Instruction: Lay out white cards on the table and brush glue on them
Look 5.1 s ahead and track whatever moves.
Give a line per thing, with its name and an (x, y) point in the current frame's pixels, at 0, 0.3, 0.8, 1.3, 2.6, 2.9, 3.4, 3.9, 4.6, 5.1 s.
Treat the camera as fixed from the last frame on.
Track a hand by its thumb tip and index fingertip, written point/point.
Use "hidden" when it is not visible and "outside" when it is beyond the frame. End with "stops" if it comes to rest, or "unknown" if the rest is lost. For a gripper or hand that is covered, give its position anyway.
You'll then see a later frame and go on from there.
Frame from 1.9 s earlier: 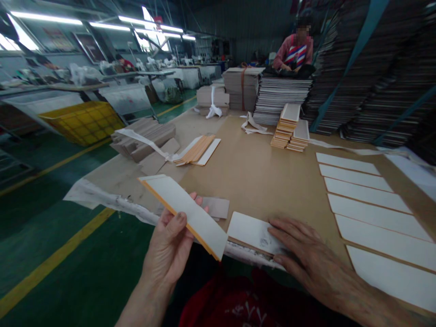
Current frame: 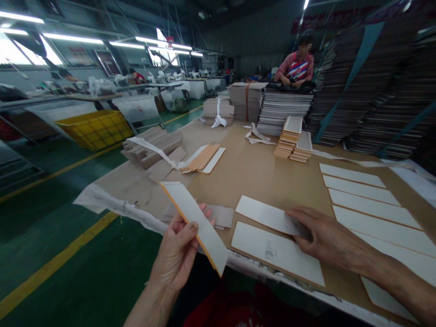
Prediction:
white card with orange edge: hidden hidden hidden (251, 219) hidden (270, 195) stops
white card with orange edge: hidden hidden hidden (241, 232) (252, 194) (270, 170) (241, 198) (255, 204) (267, 178) (267, 179)
left hand: (201, 221)/(195, 205) (208, 224)/(202, 206) (257, 227)/(239, 204) (249, 228)/(237, 207) (257, 229)/(236, 198) (234, 230)/(229, 213) (260, 211)/(250, 198) (270, 213)/(255, 195) (206, 195)/(206, 195) (204, 178)/(207, 178)
right hand: (301, 234)/(285, 217) (303, 237)/(286, 222) (265, 263)/(253, 235) (288, 255)/(274, 235) (278, 221)/(268, 195) (289, 184)/(281, 176) (265, 227)/(248, 213) (265, 224)/(252, 209) (285, 187)/(278, 181) (279, 190)/(276, 185)

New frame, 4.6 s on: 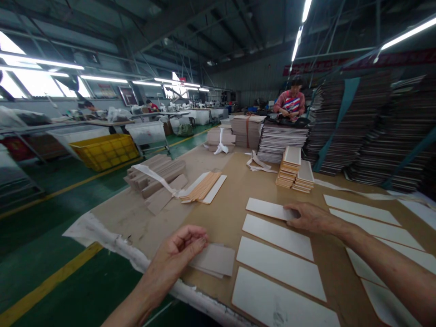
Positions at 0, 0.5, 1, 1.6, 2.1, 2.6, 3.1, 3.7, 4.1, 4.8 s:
white card with orange edge: hidden hidden hidden hidden hidden hidden hidden hidden (249, 235) (273, 193)
white card with orange edge: hidden hidden hidden (193, 182) (194, 182) (191, 179) (228, 196) (252, 226) (248, 236) (239, 223)
left hand: (206, 236)/(206, 234) (205, 211)/(208, 211) (206, 194)/(204, 189) (200, 189)/(199, 186) (198, 187)/(195, 185) (195, 182)/(192, 178) (227, 199)/(234, 198) (252, 221)/(244, 205) (247, 229)/(243, 210) (227, 208)/(228, 206)
right hand: (291, 221)/(283, 214) (285, 225)/(281, 218) (227, 203)/(229, 201) (211, 194)/(213, 194) (215, 199)/(213, 205) (218, 200)/(217, 204) (225, 189)/(218, 193) (239, 227)/(233, 214) (250, 243)/(237, 222) (281, 201)/(280, 193)

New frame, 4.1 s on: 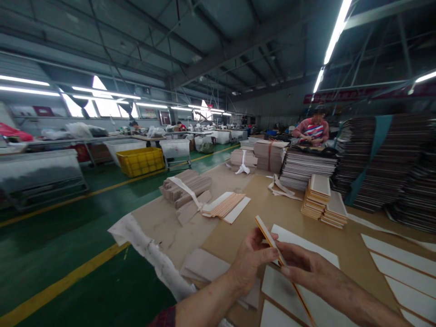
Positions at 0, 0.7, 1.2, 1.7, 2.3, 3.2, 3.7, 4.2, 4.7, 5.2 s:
white card with orange edge: (281, 261) (300, 222) (296, 224) (303, 231) stops
white card with orange edge: (279, 262) (266, 247) (267, 252) (261, 231) (303, 203) (293, 219) (292, 213) (287, 220) (300, 209) (297, 216)
left hand: (279, 254)/(272, 234) (254, 229)/(254, 227) (254, 228)/(256, 227) (259, 232)/(252, 223) (258, 232)/(259, 226) (266, 221)/(265, 221) (281, 240)/(291, 236) (280, 240)/(286, 238) (280, 245)/(285, 239) (279, 248)/(284, 236)
right hand: (284, 268)/(266, 245) (309, 232)/(307, 222) (300, 231)/(300, 226) (283, 253)/(272, 238) (314, 219)/(312, 209) (302, 228)/(299, 219) (302, 224)/(299, 217) (296, 226)/(293, 219) (309, 221)/(308, 214) (305, 226)/(302, 218)

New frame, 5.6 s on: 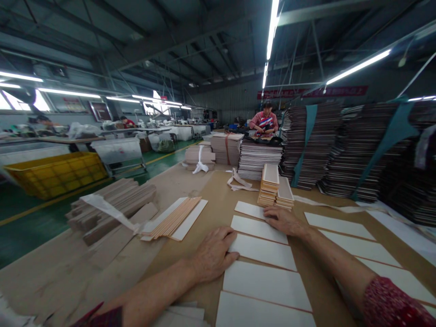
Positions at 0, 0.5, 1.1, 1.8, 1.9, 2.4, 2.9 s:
white card with orange edge: (264, 313) (264, 313) outside outside outside outside outside
left hand: (236, 256)/(239, 240) (235, 252)/(237, 236) outside outside outside outside/(238, 304) outside
right hand: (263, 221)/(262, 217) (265, 216)/(263, 212) outside outside outside/(317, 319) outside/(303, 309) outside

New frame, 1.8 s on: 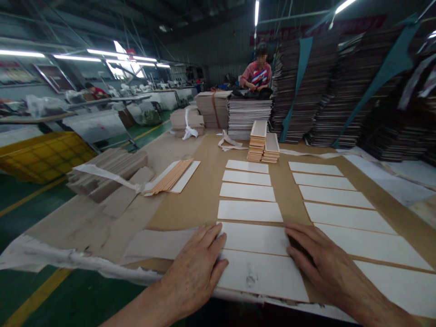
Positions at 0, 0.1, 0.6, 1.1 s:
left hand: (223, 262)/(228, 239) (221, 260)/(228, 239) (223, 238)/(228, 225) (222, 262)/(229, 247)
right hand: (293, 248)/(285, 232) (289, 243)/(284, 225) (278, 236)/(275, 223) (299, 280)/(289, 260)

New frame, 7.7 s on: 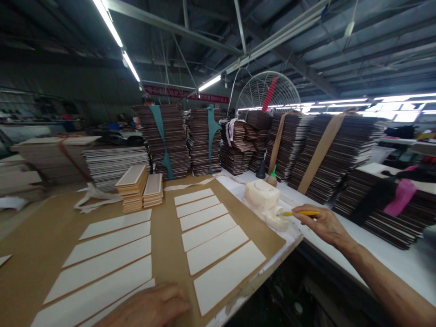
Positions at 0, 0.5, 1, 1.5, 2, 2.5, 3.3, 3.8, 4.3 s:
yellow-handled glue brush: (302, 213) (264, 194) (235, 178) (195, 191) (195, 192) (201, 191) (219, 184) (220, 182) (202, 197)

